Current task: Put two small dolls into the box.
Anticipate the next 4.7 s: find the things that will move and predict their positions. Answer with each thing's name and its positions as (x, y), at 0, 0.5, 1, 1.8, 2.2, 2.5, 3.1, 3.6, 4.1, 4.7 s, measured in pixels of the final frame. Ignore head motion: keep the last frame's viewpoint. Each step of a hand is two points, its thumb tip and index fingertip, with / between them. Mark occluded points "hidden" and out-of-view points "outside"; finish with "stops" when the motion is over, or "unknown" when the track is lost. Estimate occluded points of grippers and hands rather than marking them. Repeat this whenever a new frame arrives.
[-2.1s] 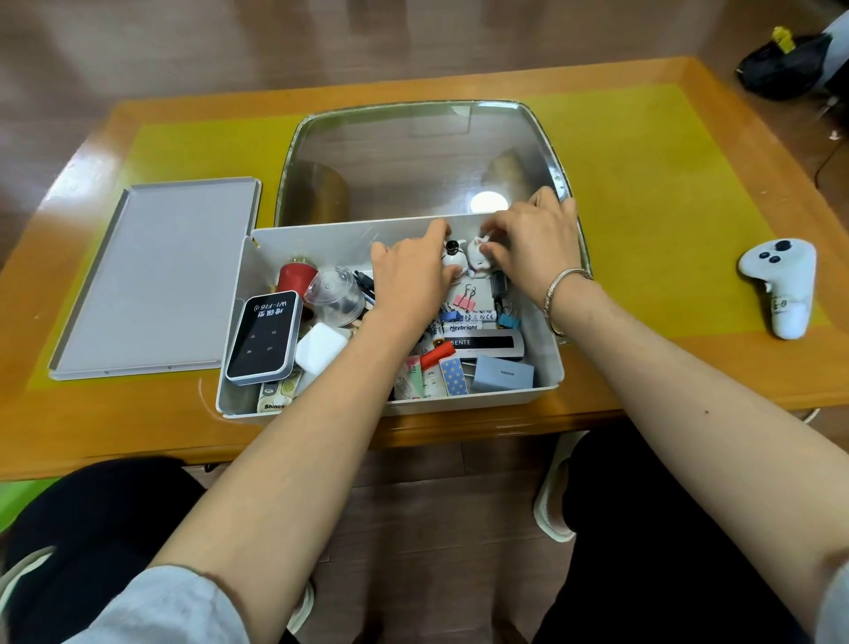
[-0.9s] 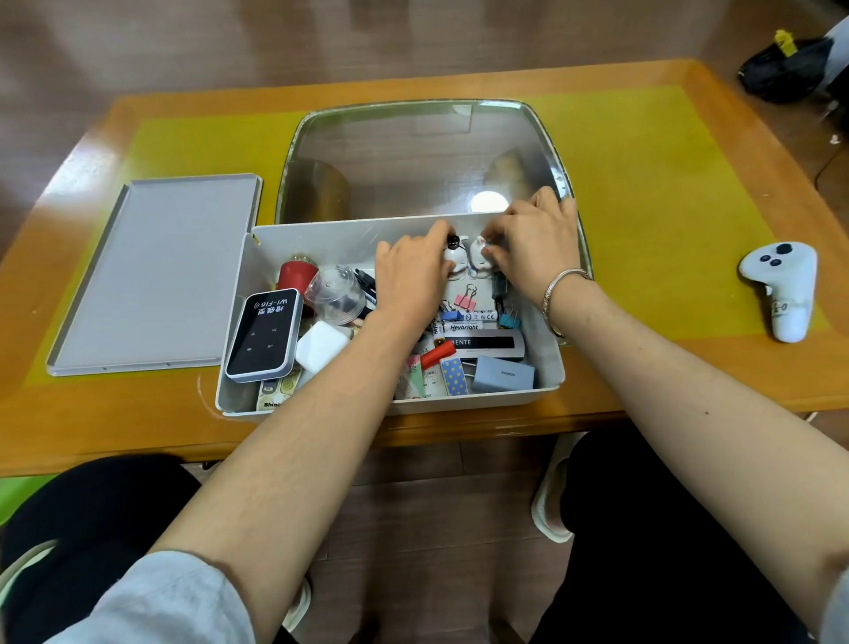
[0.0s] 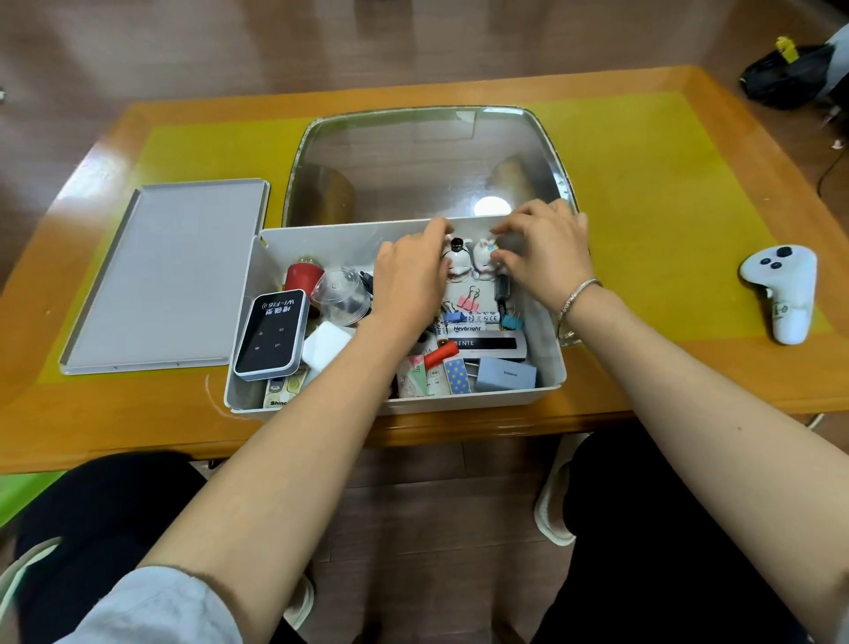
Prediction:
white battery: hidden hidden (492, 346) (507, 322) stops
gray USB flash drive: (503, 288) (503, 288) (503, 288) (503, 288) (497, 278) (496, 285) stops
left hand: (445, 252)/(446, 228) (479, 316)/(481, 294) (472, 336)/(476, 335) (491, 326)/(482, 295) (502, 316)/(510, 281) (494, 316)/(503, 292) (481, 311)/(491, 283) (476, 289)/(473, 282) (455, 254)/(447, 233) (463, 250)/(453, 235)
right hand: (492, 250)/(493, 231) (513, 266)/(496, 257) (519, 267)/(492, 265) (530, 264)/(495, 263) (530, 264)/(496, 262) (530, 263)/(495, 259) (487, 233)/(489, 226) (501, 231)/(490, 231) (501, 230)/(495, 229) (500, 240)/(499, 232)

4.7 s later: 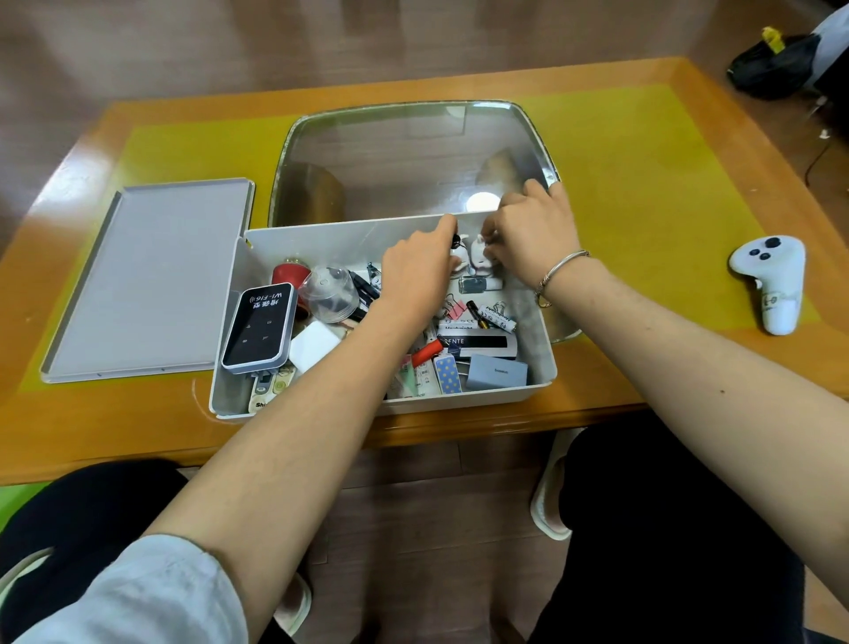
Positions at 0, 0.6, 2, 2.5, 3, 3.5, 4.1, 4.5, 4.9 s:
left hand: (451, 247)/(441, 233) (450, 249)/(444, 229) (508, 314)/(495, 288) (511, 317)/(495, 294) (509, 318)/(492, 290) (474, 287)/(462, 278) (454, 293)/(453, 226) (448, 294)/(441, 252) (458, 302)/(459, 292)
right hand: (488, 237)/(488, 228) (491, 238)/(491, 227) (496, 236)/(483, 227) (493, 234)/(483, 226) (457, 239)/(455, 221) (474, 237)/(478, 218) (490, 235)/(495, 226) (501, 238)/(495, 226) (502, 237)/(495, 230)

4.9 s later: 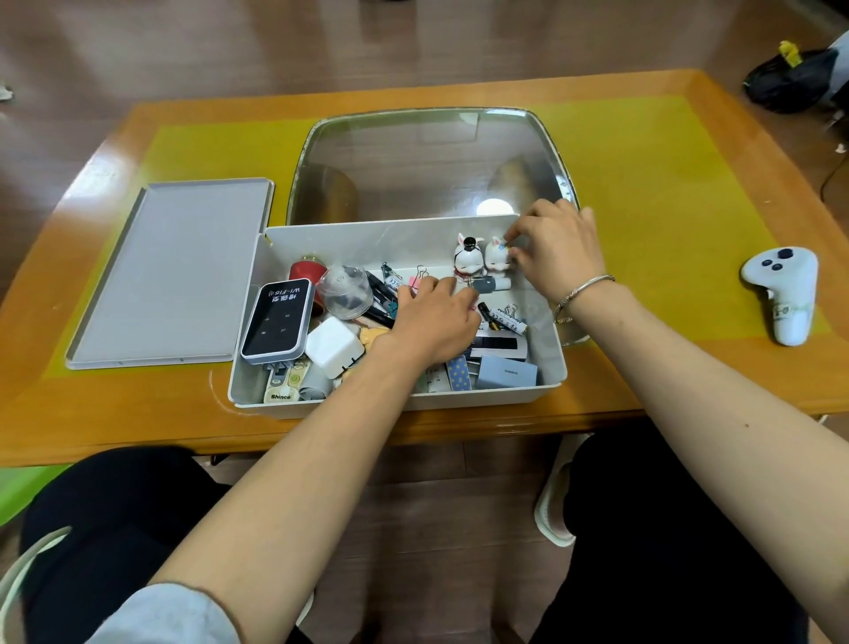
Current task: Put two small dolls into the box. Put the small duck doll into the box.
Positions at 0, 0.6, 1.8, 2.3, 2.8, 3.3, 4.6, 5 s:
yellow duck doll in blue outfit: (369, 340) (369, 340) (322, 388) (462, 271) (468, 259) (466, 272) (474, 264) (471, 264)
white remote control: hidden hidden hidden (418, 338) (418, 338) (412, 333) (413, 384) (413, 384)
black and white stapler: (495, 344) (495, 344) (495, 344) (495, 344) (495, 344) (495, 344) (484, 329) (481, 331)
left hand: (470, 303)/(471, 293) (461, 304)/(466, 282) (305, 317)/(288, 290) (392, 287)/(397, 252) (404, 336)/(432, 287) (406, 342)/(416, 311) (473, 339)/(459, 305) (472, 316)/(442, 291)
right hand: (515, 240)/(509, 233) (506, 245)/(501, 238) (401, 363)/(376, 331) (493, 280)/(507, 244) (488, 278)/(504, 244) (486, 284)/(501, 251) (492, 277)/(508, 242) (491, 277)/(506, 243)

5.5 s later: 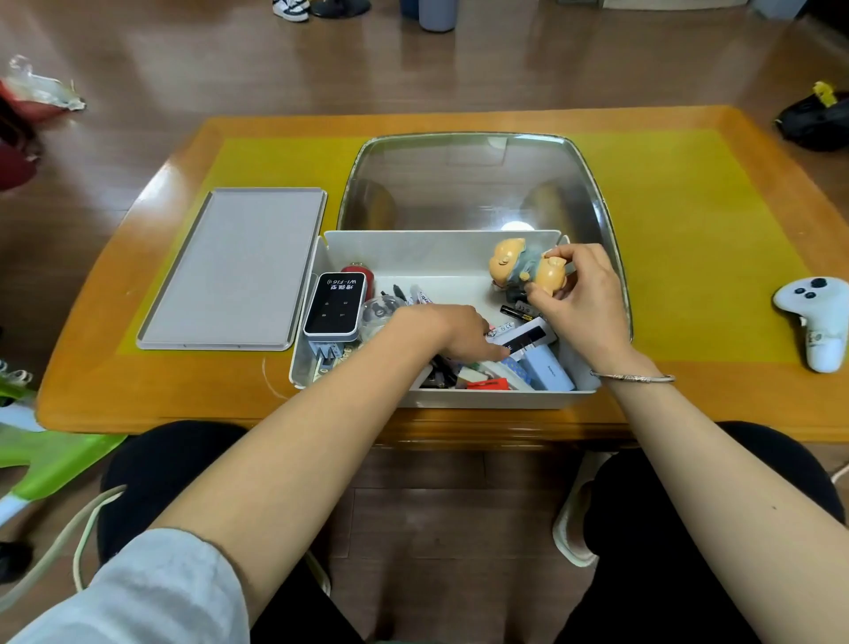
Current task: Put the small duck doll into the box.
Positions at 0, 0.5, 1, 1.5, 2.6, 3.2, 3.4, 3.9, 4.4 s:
yellow duck doll in blue outfit: (528, 268) (525, 270) (485, 263) (452, 262) (474, 288) (470, 279) stops
left hand: (504, 349)/(483, 323) (468, 315)/(437, 309) (447, 290)/(427, 265) (446, 277)/(441, 239) (486, 315)/(462, 308) (508, 324)/(466, 285) (511, 329)/(468, 283) (511, 330)/(468, 283) (491, 328)/(468, 280)
right hand: (529, 288)/(546, 258) (529, 290)/(545, 260) (488, 274)/(504, 250) (477, 270)/(495, 257) (508, 323)/(510, 307) (505, 327)/(510, 320) (507, 332)/(510, 321) (515, 329)/(521, 308) (530, 319)/(529, 306)

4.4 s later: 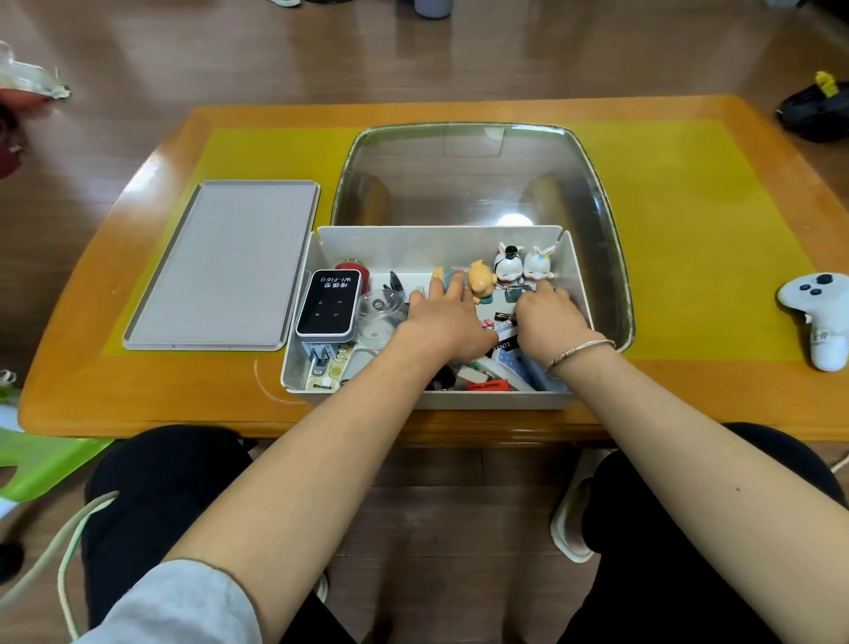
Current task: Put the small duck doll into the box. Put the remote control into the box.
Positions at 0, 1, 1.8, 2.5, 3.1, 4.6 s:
black-faced portable Wi-Fi device: (329, 303) (329, 303) (338, 291) (332, 295) (332, 297) (545, 271)
white remote control: (497, 369) (497, 369) (497, 369) (442, 355) (460, 354) (466, 308)
left hand: (491, 327)/(467, 277) (416, 288)/(417, 260) (353, 292)/(334, 267) (342, 306)/(331, 284) (334, 332)/(333, 283) (425, 314)/(425, 306)
right hand: (531, 318)/(529, 304) (515, 325)/(520, 312) (507, 324)/(515, 300) (458, 343)/(435, 333) (510, 330)/(501, 303) (526, 289)/(556, 263)

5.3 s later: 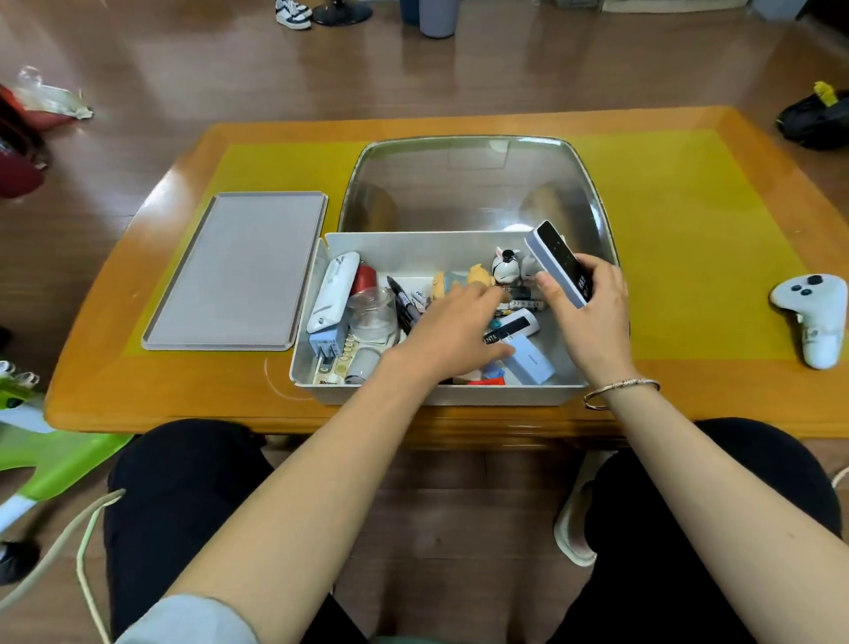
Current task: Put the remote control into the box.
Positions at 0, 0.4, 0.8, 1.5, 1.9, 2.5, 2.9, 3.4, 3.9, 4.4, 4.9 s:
black and white stapler: (509, 328) (526, 330) (527, 336) (402, 234) (401, 278) (401, 278) (401, 278) (401, 278) (401, 278) hidden hidden
light blue plug charger: (528, 360) (528, 360) (528, 360) (528, 360) (528, 360) (528, 360) (528, 360) (545, 369) (393, 252) (404, 273) (404, 273)
white battery: hidden hidden hidden (536, 329) (536, 329) (519, 303) (472, 288) (411, 267) (411, 267) hidden hidden
left hand: (508, 344)/(506, 297) (500, 366)/(515, 309) (504, 369)/(538, 316) (398, 262)/(394, 212) (457, 271)/(455, 249) (500, 329)/(514, 314) (442, 281)/(436, 254) (535, 364)/(553, 350) (386, 264)/(366, 238) (515, 366)/(517, 337) (478, 376)/(463, 354)

